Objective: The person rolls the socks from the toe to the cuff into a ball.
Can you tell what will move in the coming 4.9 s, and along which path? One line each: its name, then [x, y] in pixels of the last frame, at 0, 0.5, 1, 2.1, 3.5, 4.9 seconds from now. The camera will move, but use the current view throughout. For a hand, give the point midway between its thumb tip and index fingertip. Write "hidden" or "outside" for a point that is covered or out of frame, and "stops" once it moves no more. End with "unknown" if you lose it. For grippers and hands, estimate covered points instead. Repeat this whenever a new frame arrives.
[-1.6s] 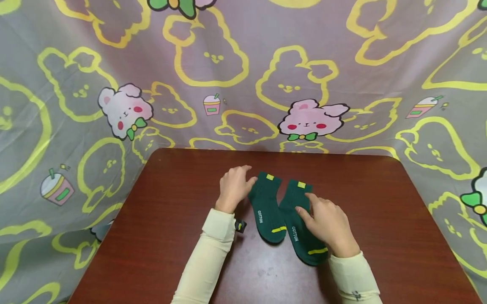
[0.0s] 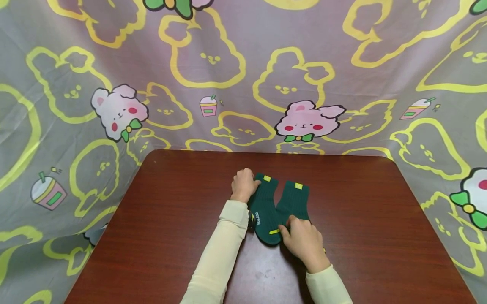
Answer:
dark green sock with yellow tag and stripe: [264, 209] [264, 208] [264, 209] [265, 209] [271, 203] [297, 212]
left hand: [257, 181] [256, 184] [256, 183] [256, 179] [263, 174] [287, 183]
right hand: [284, 229] [283, 232] [283, 233] [284, 231] [295, 226] [325, 239]

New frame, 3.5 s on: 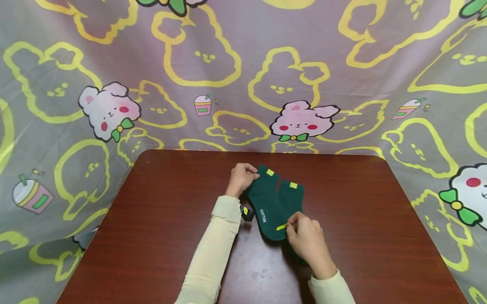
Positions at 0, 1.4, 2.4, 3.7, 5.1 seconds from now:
dark green sock with yellow tag and stripe: [267, 203] [292, 212] stops
left hand: [258, 174] [282, 183] [282, 185] [281, 188] [284, 195]
right hand: [290, 226] [320, 238] [320, 239] [318, 241] [318, 231]

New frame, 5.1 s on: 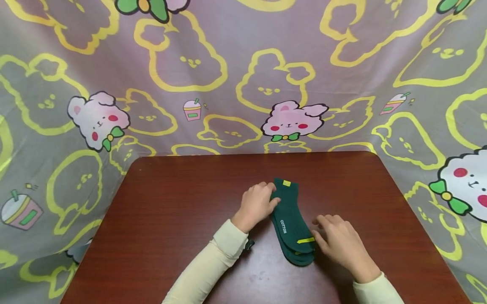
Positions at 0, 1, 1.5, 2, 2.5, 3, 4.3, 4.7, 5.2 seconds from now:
dark green sock with yellow tag and stripe: [298, 259] [301, 260] [303, 257] [300, 253] [300, 247] [297, 244] [297, 244] [296, 241] [291, 238]
left hand: [278, 196] [292, 255] [290, 249] [288, 249] [291, 248] [287, 240] [290, 246] [288, 241] [289, 238]
right hand: [312, 230] [314, 246] [313, 250] [310, 250] [308, 245] [305, 236] [299, 245] [299, 243] [298, 240]

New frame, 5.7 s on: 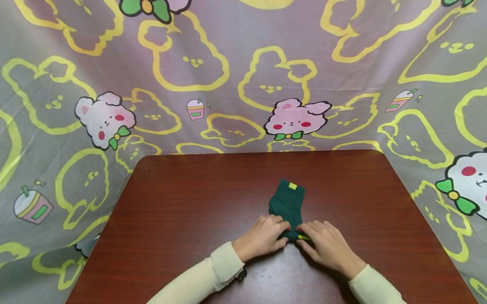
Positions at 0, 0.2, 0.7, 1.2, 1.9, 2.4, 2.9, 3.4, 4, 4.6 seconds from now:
left hand: [288, 236] [288, 234] [284, 229] [285, 226] [286, 239] [285, 234] [284, 233] [284, 231] [283, 226] [285, 225]
right hand: [298, 238] [297, 236] [295, 231] [295, 230] [296, 232] [296, 235] [295, 236] [297, 233] [296, 228] [296, 228]

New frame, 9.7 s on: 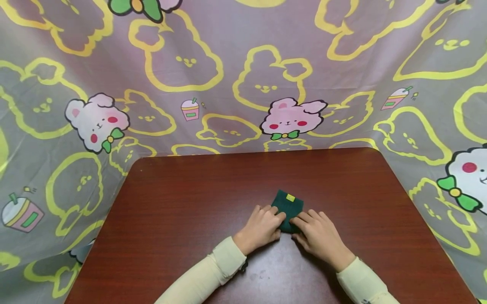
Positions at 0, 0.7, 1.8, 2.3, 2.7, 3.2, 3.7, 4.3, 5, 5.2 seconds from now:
dark green sock with yellow tag and stripe: [288, 209] [288, 212] [288, 214] [288, 213] [288, 213] [288, 215] [290, 219] [289, 225] stops

